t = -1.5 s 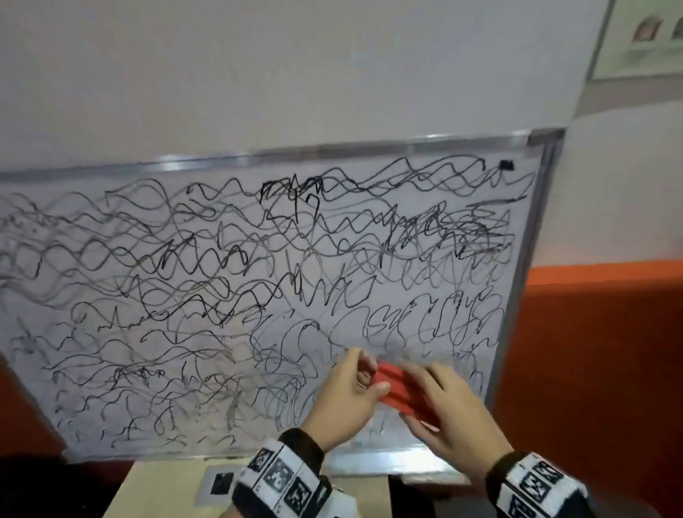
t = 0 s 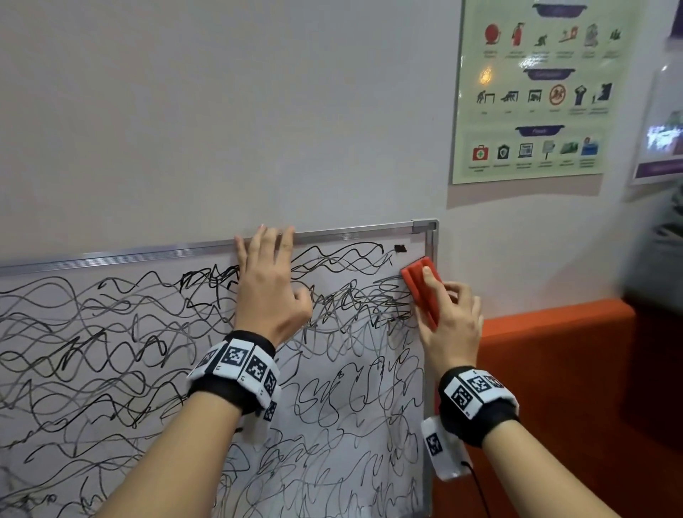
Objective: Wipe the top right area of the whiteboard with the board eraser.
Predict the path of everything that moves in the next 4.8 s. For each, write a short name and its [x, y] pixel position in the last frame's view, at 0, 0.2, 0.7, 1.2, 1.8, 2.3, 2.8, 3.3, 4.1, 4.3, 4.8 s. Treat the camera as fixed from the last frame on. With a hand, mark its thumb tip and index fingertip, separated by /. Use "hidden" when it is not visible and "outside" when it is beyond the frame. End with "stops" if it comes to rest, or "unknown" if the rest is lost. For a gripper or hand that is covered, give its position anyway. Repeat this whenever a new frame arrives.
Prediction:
red board eraser: [424, 288] [418, 279] [418, 272] [409, 276] [411, 279] [400, 276] [390, 280] [399, 274] [383, 269] [381, 270] [389, 272]
right hand: [413, 306]/[425, 269] [408, 298]/[423, 262] [411, 296]/[421, 255] [404, 298]/[411, 258] [404, 301]/[409, 263] [393, 299]/[396, 259] [383, 302]/[390, 261] [387, 295]/[401, 259] [369, 285]/[390, 248] [365, 286]/[386, 248] [386, 295]/[390, 253]

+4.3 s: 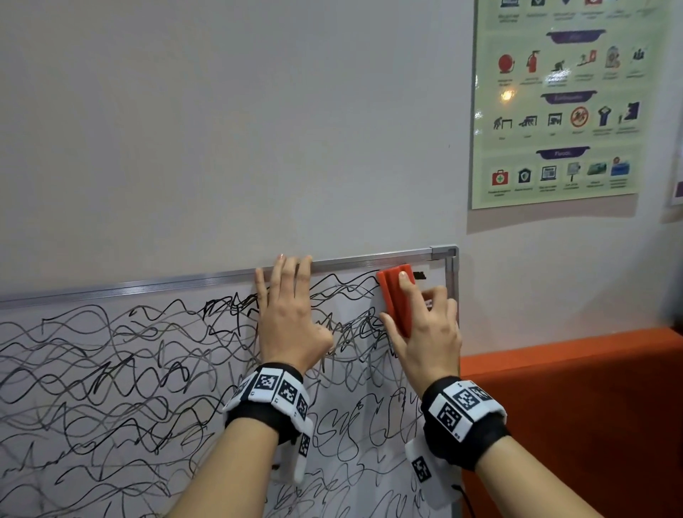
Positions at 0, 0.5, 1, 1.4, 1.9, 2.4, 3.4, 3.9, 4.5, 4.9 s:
red board eraser: [400, 298] [409, 300] [398, 304] [401, 298] [414, 295] [414, 296] [386, 298] [378, 303] [383, 302] [388, 301]
left hand: [315, 331]/[307, 261] [309, 331]/[305, 261] [305, 327]/[305, 259] [305, 325]/[305, 260] [305, 325]/[305, 260] [305, 327]/[304, 260] [301, 328]/[303, 259] [305, 329]/[303, 260] [311, 323]/[305, 261] [311, 323]/[306, 260]
right hand: [384, 314]/[404, 276] [406, 324]/[409, 281] [398, 329]/[398, 287] [396, 325]/[398, 283] [406, 320]/[411, 278] [410, 321]/[412, 281] [372, 314]/[392, 278] [372, 322]/[381, 282] [376, 323]/[384, 284] [381, 321]/[388, 282]

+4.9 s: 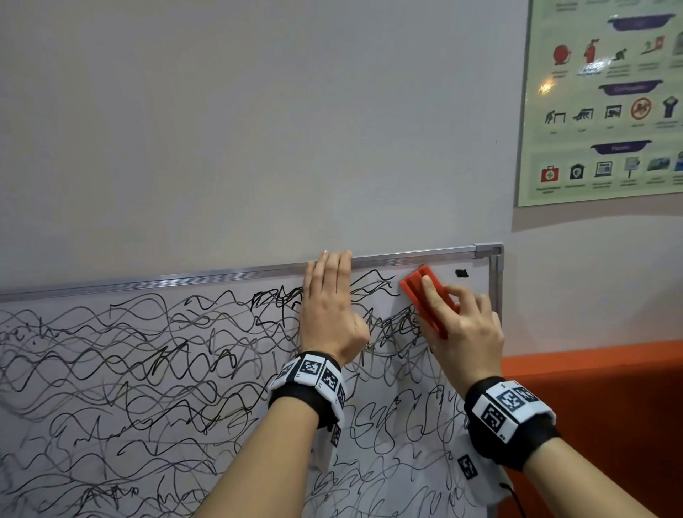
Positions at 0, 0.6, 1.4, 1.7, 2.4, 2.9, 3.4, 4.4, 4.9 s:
red board eraser: [429, 298] [420, 306] [411, 309] [416, 308] [409, 298] [387, 297] [391, 297] [389, 298] [403, 296]
left hand: [353, 317]/[348, 255] [354, 318]/[348, 256] [353, 325]/[347, 257] [353, 327]/[347, 256] [324, 311]/[318, 259] [322, 316]/[318, 257] [318, 322]/[318, 258] [315, 327]/[317, 258] [310, 324]/[316, 259]
right hand: [421, 318]/[429, 279] [420, 329]/[416, 290] [409, 332]/[407, 292] [412, 333]/[412, 291] [396, 316]/[411, 276] [372, 314]/[390, 275] [381, 316]/[393, 277] [402, 332]/[382, 284] [409, 325]/[403, 282]

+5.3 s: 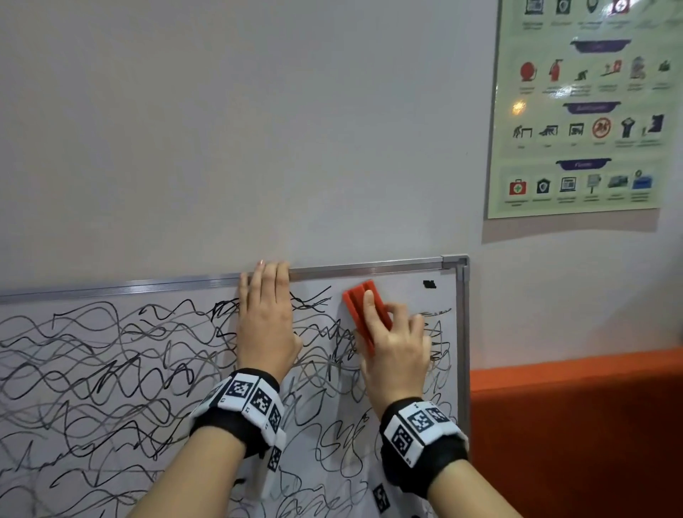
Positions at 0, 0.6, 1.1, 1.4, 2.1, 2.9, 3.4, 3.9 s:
red board eraser: [368, 314] [361, 310] [355, 306] [346, 311] [348, 322] [347, 308] [346, 309] [332, 315]
left hand: [281, 337]/[282, 270] [281, 329]/[285, 262] [220, 329]/[220, 268] [208, 332]/[203, 270] [213, 334]/[200, 266] [214, 338]/[198, 266] stops
right hand: [359, 343]/[370, 296] [355, 333]/[362, 290] [345, 330]/[358, 285] [337, 335]/[346, 293] [342, 347]/[345, 303] [363, 347]/[338, 294] [353, 337]/[340, 292] [335, 348]/[327, 300]

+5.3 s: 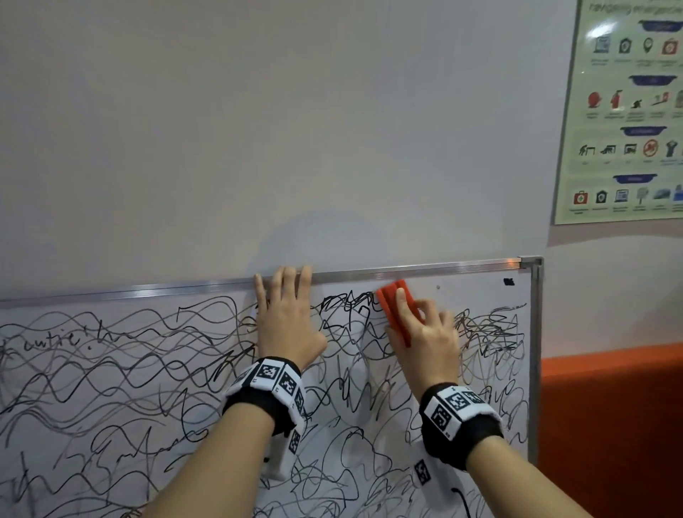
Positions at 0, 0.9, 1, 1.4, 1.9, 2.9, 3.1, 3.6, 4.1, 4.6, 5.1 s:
red board eraser: [400, 310] [385, 315] [388, 312] [404, 305] [385, 298] [383, 309] [377, 321] [370, 315] [374, 309] [372, 308] [364, 319]
left hand: [315, 334]/[306, 269] [320, 312]/[305, 268] [317, 311]/[305, 269] [317, 312]/[305, 270] [316, 318]/[305, 269] [319, 334]/[305, 266] [319, 333]/[305, 266] [321, 333]/[304, 268] [317, 333]/[306, 266] [297, 328]/[287, 267] [269, 332]/[267, 277]
right hand: [388, 332]/[401, 292] [385, 343]/[381, 302] [387, 339]/[385, 296] [405, 331]/[402, 289] [384, 324]/[384, 283] [382, 333]/[378, 294] [376, 346]/[370, 308] [371, 340]/[370, 299] [364, 331]/[375, 292] [372, 333]/[370, 291] [372, 343]/[358, 304]

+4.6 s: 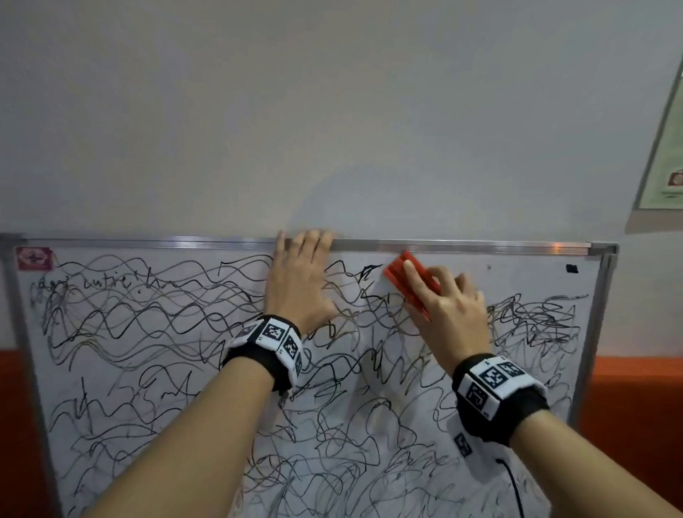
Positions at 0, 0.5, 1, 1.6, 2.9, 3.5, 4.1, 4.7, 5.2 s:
red board eraser: [413, 282] [404, 292] [380, 283] [386, 289] [368, 293] [351, 282] [326, 272] [310, 276] [358, 294]
left hand: [334, 294]/[329, 231] [306, 295]/[307, 239] [309, 294]/[306, 237] [307, 298]/[307, 238] [307, 294]/[303, 230] [275, 285]/[277, 229] [281, 297]/[278, 232] stops
right hand: [410, 308]/[413, 264] [410, 317]/[399, 277] [382, 311]/[380, 269] [386, 316]/[384, 273] [366, 320]/[371, 276] [346, 307]/[353, 264] [326, 299]/[327, 255] [308, 304]/[312, 260] [355, 319]/[361, 277]

